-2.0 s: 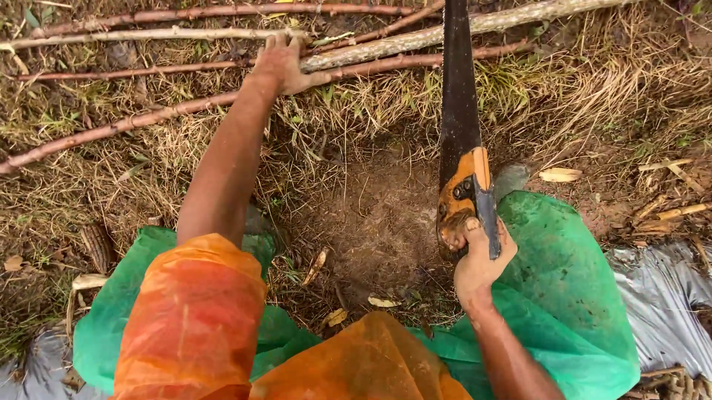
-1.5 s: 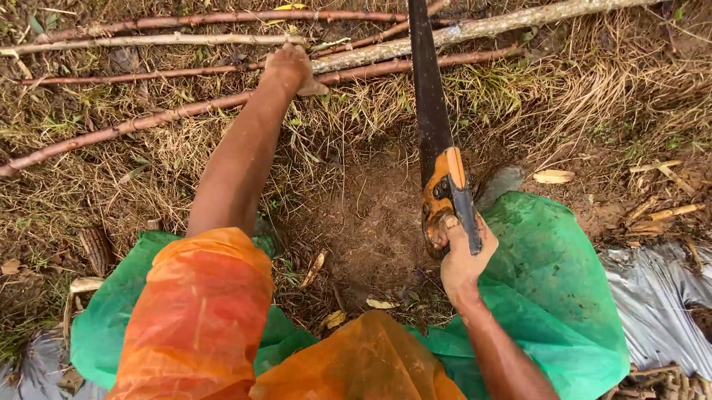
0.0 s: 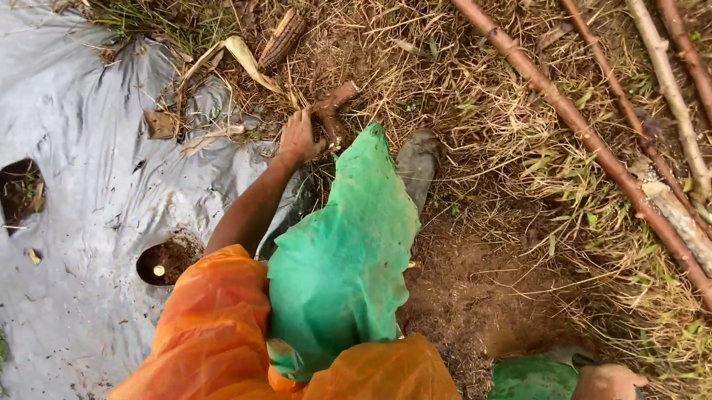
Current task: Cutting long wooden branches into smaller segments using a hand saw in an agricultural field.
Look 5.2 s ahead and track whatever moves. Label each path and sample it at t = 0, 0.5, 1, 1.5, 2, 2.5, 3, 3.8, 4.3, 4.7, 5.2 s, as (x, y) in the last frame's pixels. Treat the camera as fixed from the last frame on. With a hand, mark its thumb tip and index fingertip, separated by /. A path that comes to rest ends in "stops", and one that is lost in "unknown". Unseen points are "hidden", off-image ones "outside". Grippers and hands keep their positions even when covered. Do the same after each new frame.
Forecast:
thick pale speckled branch: (684, 228) (684, 228) (684, 228) (684, 228) (684, 228) (684, 228) outside outside outside outside outside
muddy brown root stump: (328, 113) (337, 116) (367, 10) outside (706, 370) (674, 354) (618, 327) (556, 305) stops
bunch of thin reddish branches: (612, 94) (612, 94) (612, 94) (612, 94) (612, 94) (612, 94) (612, 94) (612, 94) (641, 105) (701, 112) (678, 88)
left hand: (326, 140)/(305, 108) (322, 130)/(306, 105) (351, 28)/outside (709, 284)/outside (700, 310)/(689, 283) (673, 244)/(690, 177) (669, 231)/(682, 173) (579, 169)/(589, 143) (587, 166)/(593, 137) (636, 179)/outside (638, 109)/(672, 90)

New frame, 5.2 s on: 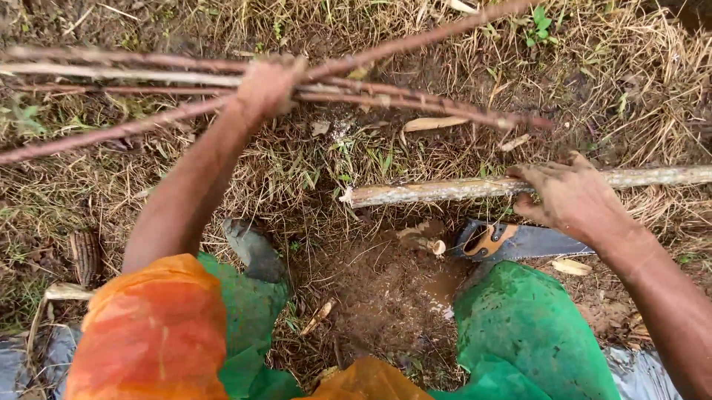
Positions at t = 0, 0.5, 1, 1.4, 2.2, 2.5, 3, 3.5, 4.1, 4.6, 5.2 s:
thick pale speckled branch: (540, 183) (533, 151) (569, 145) (622, 120) (602, 141) (597, 155) (579, 152) (577, 144) (636, 132) (675, 117) (623, 128)
muddy brown root stump: (421, 238) (421, 238) (423, 233) (413, 228) (439, 172) (441, 170) (441, 170) (441, 170) (454, 173) (450, 121) (443, 134)
bunch of thin reddish branches: (261, 87) (174, 57) stops
left hand: (296, 99)/(296, 75) (346, 141)/(328, 100) (359, 163)/(358, 140) (377, 120)/(375, 90) (359, 144)/(356, 119) (357, 161)/(353, 137) (357, 157)/(356, 130) (387, 152)/(391, 126) (379, 130)/(387, 102) (378, 110)/(392, 81) (369, 132)/(381, 104)
right hand: (513, 212)/(517, 173) (494, 173)/(495, 150) (414, 259)/(426, 230) (460, 223)/(454, 229) (483, 156)/(482, 146) (489, 175)/(490, 169) (456, 241)/(471, 241) (453, 216)/(466, 216) (474, 178)/(486, 159) (445, 192)/(455, 160) (433, 164)/(465, 130)

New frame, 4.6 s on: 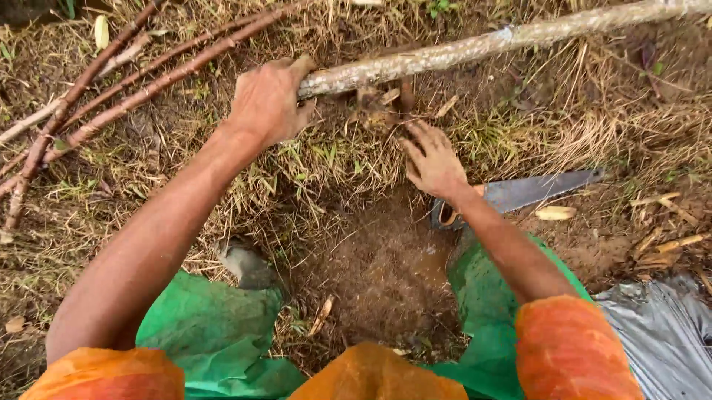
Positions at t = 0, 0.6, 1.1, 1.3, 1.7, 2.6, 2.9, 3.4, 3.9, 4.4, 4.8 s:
hand saw with orange and black handle: (514, 193) (514, 193) (514, 193) (514, 193) (514, 199) (539, 204) (627, 221) (437, 172) (343, 182) stops
thick pale speckled branch: (512, 38) (491, 61) (492, 79) (496, 82) (492, 82) (498, 86) (485, 99) (404, 157) stops
muddy brown root stump: (384, 102) (379, 115) (388, 123) (393, 127) (397, 120) stops
left hand: (304, 106)/(309, 78) (312, 129)/(315, 103) (316, 136)/(321, 119) (317, 137)/(322, 122) (326, 136)/(318, 102) (297, 144)/(274, 122) (295, 150)/(273, 119) (240, 190)/(207, 152) (242, 168)/(231, 131) (237, 172)/(230, 131) (242, 169)/(236, 130)
right hand: (400, 167)/(401, 136) (379, 143)/(401, 107) (381, 154)/(410, 124) (389, 152)/(418, 122) (440, 221)/(461, 207) (475, 205)/(488, 208) (530, 229)/(551, 244) (451, 261)/(461, 263) (369, 260)/(377, 264) (366, 264)/(374, 267) (361, 263)/(370, 268)

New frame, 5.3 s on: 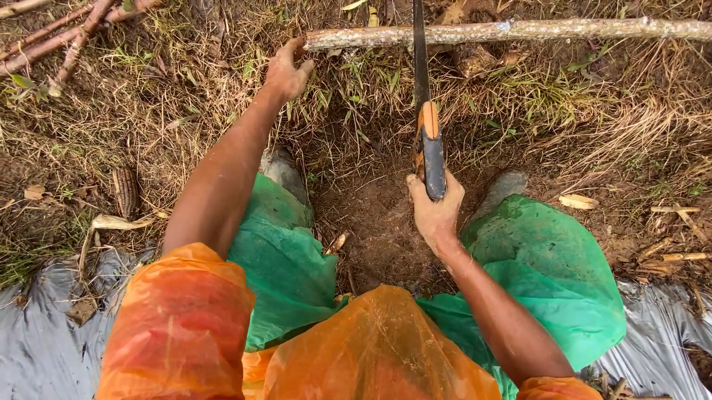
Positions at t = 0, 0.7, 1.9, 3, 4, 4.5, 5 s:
hand saw with orange and black handle: (423, 89) (423, 88) (417, 90) (416, 84) (422, 110) (427, 72) (418, 69)
left hand: (308, 64)/(302, 40) (298, 42)/(297, 38) (385, 54)/(366, 29) (380, 51)/(367, 30) (376, 61)/(369, 48) (377, 62)/(369, 51) (380, 58)/(371, 46)
right hand: (411, 176)/(417, 183) (410, 175)/(417, 184) (416, 181)/(415, 186) (414, 179)/(412, 195) (414, 190)/(412, 205) (425, 167)/(415, 180) (414, 160)/(408, 173)

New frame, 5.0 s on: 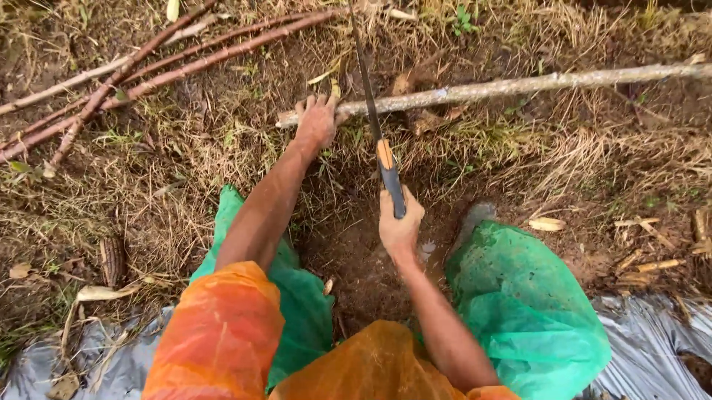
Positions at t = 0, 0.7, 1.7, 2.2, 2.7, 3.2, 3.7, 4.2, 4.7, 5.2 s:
hand saw with orange and black handle: (374, 117) (380, 149) (377, 148) (378, 150) (375, 138) (379, 149) (377, 151) (381, 135) (384, 122) (370, 91)
right hand: (387, 193)/(382, 205) (383, 231)/(385, 247) (384, 229)/(383, 243) (382, 220)/(381, 236) (382, 204)/(381, 213) (388, 216)/(387, 231) (384, 215)/(381, 228) (383, 207)/(383, 222) (383, 207)/(383, 222) (376, 178)/(376, 195)

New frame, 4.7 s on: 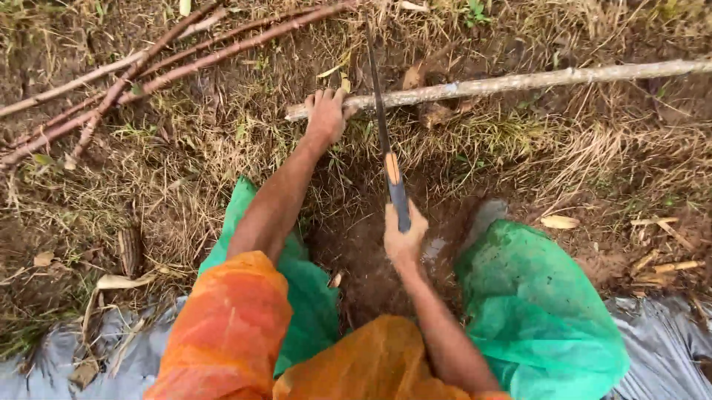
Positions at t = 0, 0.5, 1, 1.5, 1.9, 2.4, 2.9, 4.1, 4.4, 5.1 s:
hand saw with orange and black handle: (384, 129) (371, 99) (368, 120) (371, 117) (373, 152) (380, 158) (384, 154) (376, 116) (379, 165) (377, 114)
right hand: (383, 213)/(383, 227) (376, 184)/(375, 201) (382, 188)/(382, 206) (379, 179)/(375, 193) (389, 214)/(387, 230) (386, 222)/(387, 239) (389, 235)/(392, 238) (388, 191)/(384, 207) (390, 247)/(390, 263) (387, 191)/(383, 207)

